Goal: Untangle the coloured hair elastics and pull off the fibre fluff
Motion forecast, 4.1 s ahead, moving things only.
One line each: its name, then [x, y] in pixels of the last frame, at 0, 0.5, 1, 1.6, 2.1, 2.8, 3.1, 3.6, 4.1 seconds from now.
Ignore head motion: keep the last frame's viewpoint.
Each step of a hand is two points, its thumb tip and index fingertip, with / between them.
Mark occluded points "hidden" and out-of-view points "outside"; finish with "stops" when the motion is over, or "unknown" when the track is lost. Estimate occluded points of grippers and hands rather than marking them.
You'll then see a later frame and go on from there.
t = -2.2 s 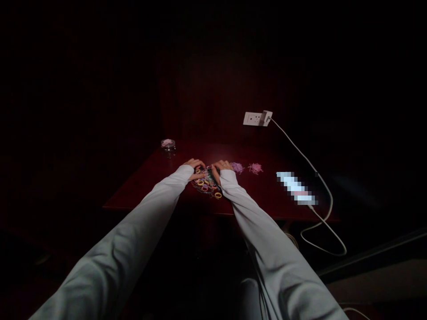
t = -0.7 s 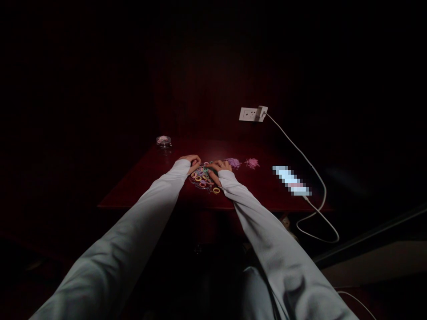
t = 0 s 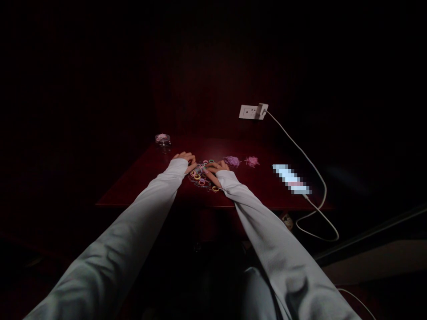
left hand: [193, 163]/[191, 164] [196, 171]/[190, 169] [197, 171]/[192, 170] [198, 168]/[198, 167] [201, 166]/[201, 166] [203, 167]/[203, 167] stops
right hand: [203, 170]/[201, 172] [205, 169]/[203, 172] [205, 169]/[203, 171] [208, 166]/[207, 165] [207, 165]/[205, 164] [208, 164]/[208, 166] stops

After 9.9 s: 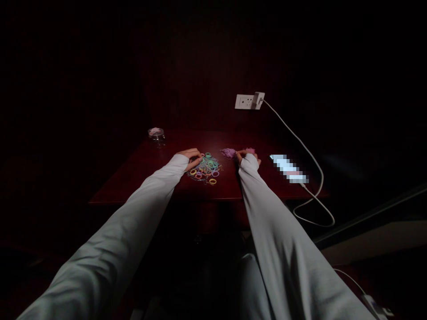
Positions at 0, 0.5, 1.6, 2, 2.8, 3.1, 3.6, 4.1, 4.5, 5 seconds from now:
left hand: [202, 158]/[201, 160] [192, 148]/[191, 153] [199, 163]/[197, 160] [195, 157]/[195, 156] [201, 165]/[200, 164] [202, 170]/[201, 165] [201, 167]/[202, 165] [201, 163]/[201, 164] [201, 157]/[199, 159] [198, 153]/[197, 155]
right hand: [237, 152]/[236, 154] [229, 152]/[228, 155] [208, 166]/[204, 165] [210, 164]/[206, 165] [208, 166]/[206, 165] [207, 166]/[205, 165] [206, 166]/[205, 166] [207, 165]/[204, 164] [215, 155]/[212, 151] [203, 161]/[202, 153]

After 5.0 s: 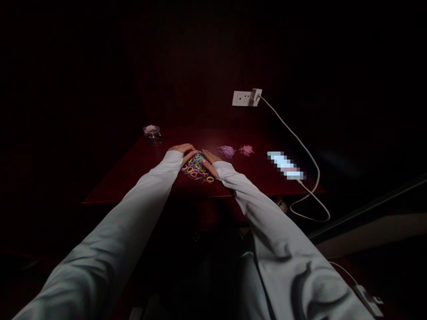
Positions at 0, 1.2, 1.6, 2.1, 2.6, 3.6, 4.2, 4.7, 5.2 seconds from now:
right hand: [200, 158]/[199, 150] [199, 184]/[197, 151] [198, 167]/[198, 151] [203, 158]/[201, 151] [202, 157]/[203, 157] [224, 153]/[228, 154] [190, 170]/[188, 166] [215, 147]/[204, 157] [209, 152]/[203, 161]

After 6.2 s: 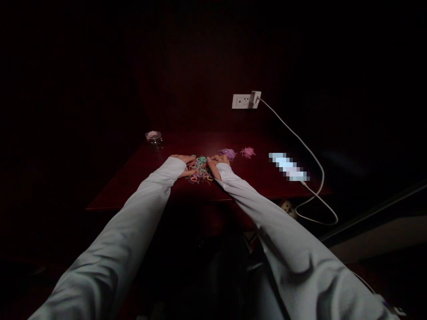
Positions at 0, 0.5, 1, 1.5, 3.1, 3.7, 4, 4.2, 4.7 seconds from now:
left hand: [195, 170]/[189, 167] [196, 162]/[192, 164] [199, 159]/[196, 164] [200, 159]/[196, 165] [199, 160]/[199, 162] [194, 156]/[199, 155] [192, 163]/[195, 163] [193, 166]/[195, 167] [195, 170]/[195, 168]
right hand: [206, 159]/[201, 167] [207, 159]/[203, 166] [203, 162]/[203, 159] [205, 161]/[202, 156] [231, 154]/[232, 154] [215, 160]/[217, 167] [212, 161]/[211, 165] stops

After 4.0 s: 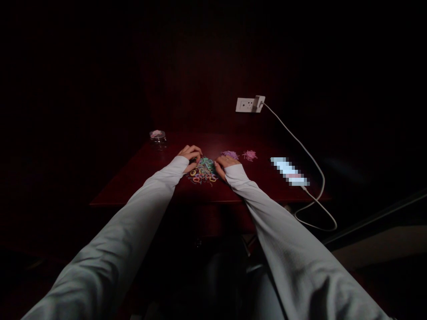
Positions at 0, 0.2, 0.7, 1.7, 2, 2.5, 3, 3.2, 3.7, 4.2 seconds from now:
left hand: [195, 163]/[197, 163] [195, 166]/[198, 167] [197, 170]/[197, 168] [198, 164]/[198, 163] [198, 163]/[199, 161] [199, 162]/[200, 161] [205, 164]/[205, 163] [204, 164]/[206, 162] [205, 164]/[206, 154] [207, 178]/[210, 160]
right hand: [215, 162]/[213, 166] [214, 163]/[212, 165] [215, 161]/[214, 165] [214, 164]/[213, 167] [208, 167]/[207, 163] [209, 168]/[207, 166] [207, 168]/[209, 165] [209, 167]/[209, 166] [224, 158]/[224, 159] [233, 161]/[237, 160]

